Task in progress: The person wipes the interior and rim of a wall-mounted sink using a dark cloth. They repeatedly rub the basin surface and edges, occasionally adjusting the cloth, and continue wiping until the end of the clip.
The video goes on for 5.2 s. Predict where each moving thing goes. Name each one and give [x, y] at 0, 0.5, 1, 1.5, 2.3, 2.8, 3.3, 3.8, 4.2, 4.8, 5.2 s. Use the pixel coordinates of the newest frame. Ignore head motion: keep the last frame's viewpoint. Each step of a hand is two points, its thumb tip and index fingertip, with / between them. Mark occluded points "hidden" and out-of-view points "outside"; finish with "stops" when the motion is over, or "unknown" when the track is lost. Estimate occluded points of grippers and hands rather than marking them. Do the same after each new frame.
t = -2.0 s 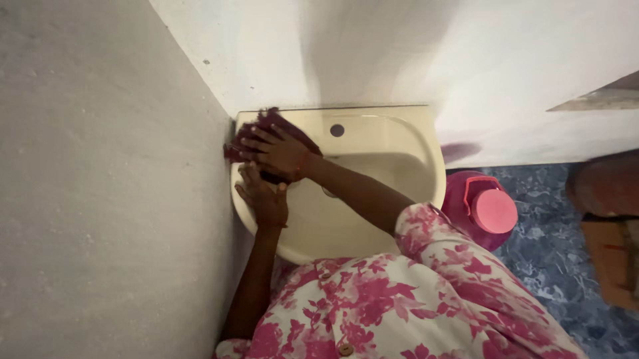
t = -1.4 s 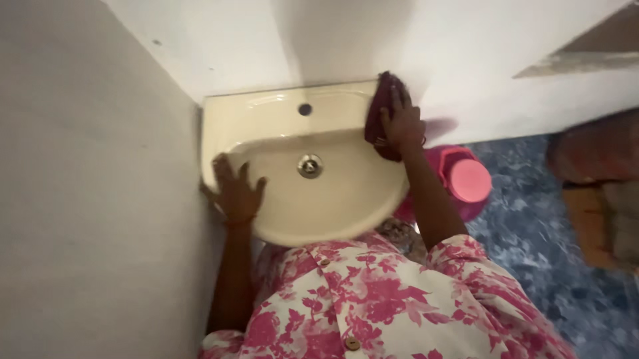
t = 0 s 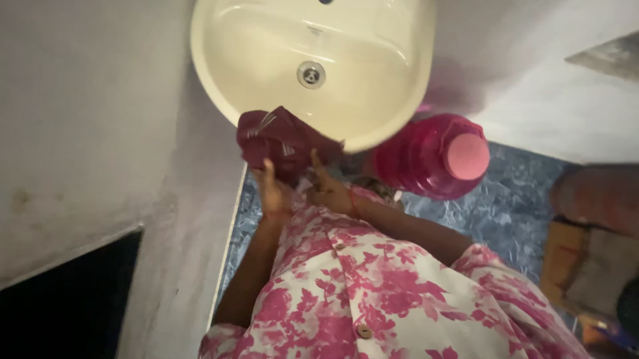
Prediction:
dark maroon cloth: [284, 143] [270, 125] [232, 87] [243, 105] [348, 128] [362, 123] [294, 144] [316, 101] [270, 67] [377, 47] outside
left hand: [266, 165]/[254, 156] [280, 121]/[229, 114] [208, 70]/[209, 73] [226, 100]/[211, 101] [296, 138]/[289, 121] [304, 143]/[296, 120] [276, 103]/[266, 92] [276, 100]/[259, 85] stops
right hand: [310, 195]/[315, 152] [308, 157]/[310, 128] [308, 147]/[317, 136] [306, 143]/[313, 121] [348, 145]/[340, 115] [349, 116]/[361, 100] [279, 136]/[270, 118] [303, 118]/[295, 97] [270, 86]/[270, 63] [369, 53]/[376, 29] [282, 34]/outside

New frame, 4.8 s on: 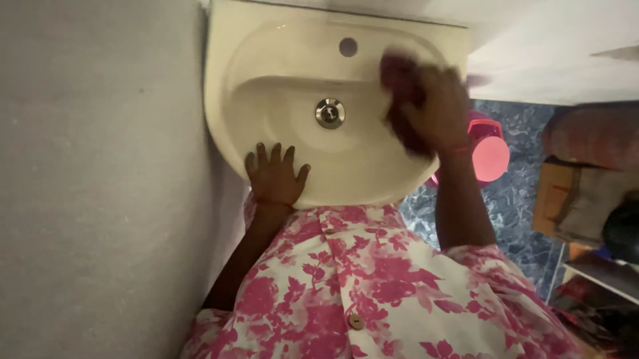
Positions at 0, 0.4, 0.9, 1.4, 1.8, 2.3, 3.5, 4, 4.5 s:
dark maroon cloth: [407, 102] [320, 53] [276, 60] [424, 69] [246, 42] [339, 48] [286, 169] [417, 180] [386, 178]
left hand: [306, 167]/[289, 147] [304, 165]/[289, 147] [305, 166]/[291, 148] [277, 157]/[267, 137] [274, 156]/[264, 134] [272, 156]/[263, 135] [273, 159]/[235, 133] [267, 160]/[255, 144] [322, 192]/[310, 174]
right hand: [399, 110]/[404, 83] [303, 97]/[316, 48] [270, 77]/[284, 34] [428, 57]/[460, 41] [228, 51]/[241, 12] [332, 54]/[346, 31] [283, 178]/[261, 159] [424, 198]/[406, 180] [368, 205]/[355, 171]

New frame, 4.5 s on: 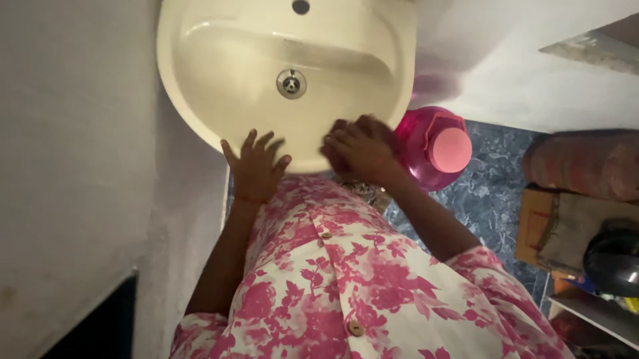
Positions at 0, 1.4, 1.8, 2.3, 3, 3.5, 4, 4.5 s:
dark maroon cloth: [354, 146] [374, 136] [398, 42] [398, 113] [410, 353] outside outside outside
left hand: [287, 157]/[278, 141] [355, 137]/[354, 122] [361, 131]/[354, 119] [372, 131]/[366, 124] [413, 325]/[424, 323] outside outside outside
right hand: [336, 173]/[323, 138] [373, 127]/[396, 119] [385, 34]/[421, 5] [386, 111]/[421, 88] outside/[435, 344] outside outside outside

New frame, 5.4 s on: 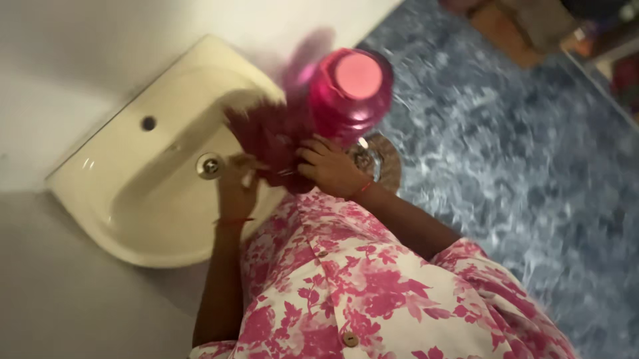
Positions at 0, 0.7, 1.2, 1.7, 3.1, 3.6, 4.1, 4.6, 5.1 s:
dark maroon cloth: [272, 140] [234, 94] [204, 60] [253, 119] [178, 226] [235, 181] [227, 164] [136, 186] [200, 166]
left hand: [263, 176]/[263, 168] [285, 178]/[254, 147] [284, 177]/[264, 149] [269, 197]/[259, 186] [191, 198]/[158, 193] [245, 185]/[241, 172] [170, 208]/[144, 230] [184, 200]/[152, 220] [180, 190]/[143, 207]
right hand: [311, 180]/[301, 169] [243, 114]/[240, 65] [222, 76]/[210, 26] [246, 127]/[244, 147] [212, 183]/[195, 175] [241, 169]/[236, 172] [236, 161]/[228, 165] [170, 205]/[132, 203] [223, 191]/[195, 198]

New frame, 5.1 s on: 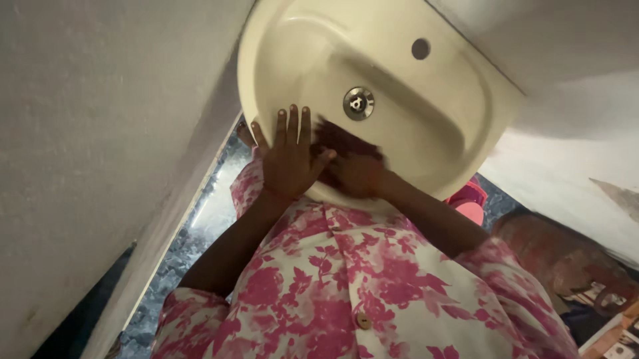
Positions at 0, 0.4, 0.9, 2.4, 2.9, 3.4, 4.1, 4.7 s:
dark maroon cloth: [346, 152] [325, 96] [319, 80] [339, 144] [343, 139] [317, 84] [281, 96] [319, 16]
left hand: [335, 152]/[303, 109] [334, 155]/[302, 111] [331, 151]/[299, 109] [326, 154]/[311, 128] [333, 157]/[319, 122] [330, 155]/[310, 124] [305, 149]/[278, 112] [323, 136]/[299, 100]
right hand: [324, 177]/[310, 149] [315, 123]/[308, 86] [309, 117]/[306, 81] [314, 115]/[312, 78] [323, 163]/[318, 133] [310, 101]/[317, 61] [282, 139]/[268, 111] [308, 45]/[313, 16]

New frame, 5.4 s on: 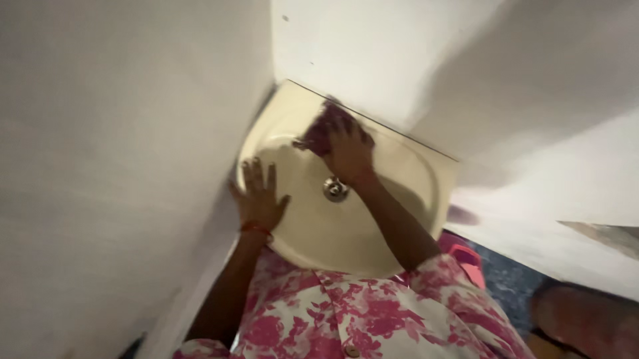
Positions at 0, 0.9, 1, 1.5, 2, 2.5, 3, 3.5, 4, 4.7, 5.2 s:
dark maroon cloth: [330, 128] [322, 123] [298, 115] [355, 119] [390, 131] [323, 106] [402, 174] [357, 241] [321, 269] [233, 228] [207, 165]
left hand: [290, 196]/[271, 163] [295, 182]/[278, 149] [298, 177]/[278, 145] [300, 163]/[281, 130] [314, 126]/[295, 97] [306, 123]/[299, 100] [289, 148]/[275, 119] [279, 195]/[259, 175] [272, 248]/[248, 238] [205, 259]/[218, 242] [198, 235]/[201, 213]
right hand: [327, 158]/[331, 128] [298, 137]/[315, 104] [278, 133]/[288, 99] [338, 131]/[355, 102] [374, 137]/[397, 117] [307, 121]/[311, 92] [392, 194]/[408, 163] [361, 256]/[344, 235] [324, 296]/[302, 282] [248, 261]/[240, 231] [198, 182]/[209, 152]

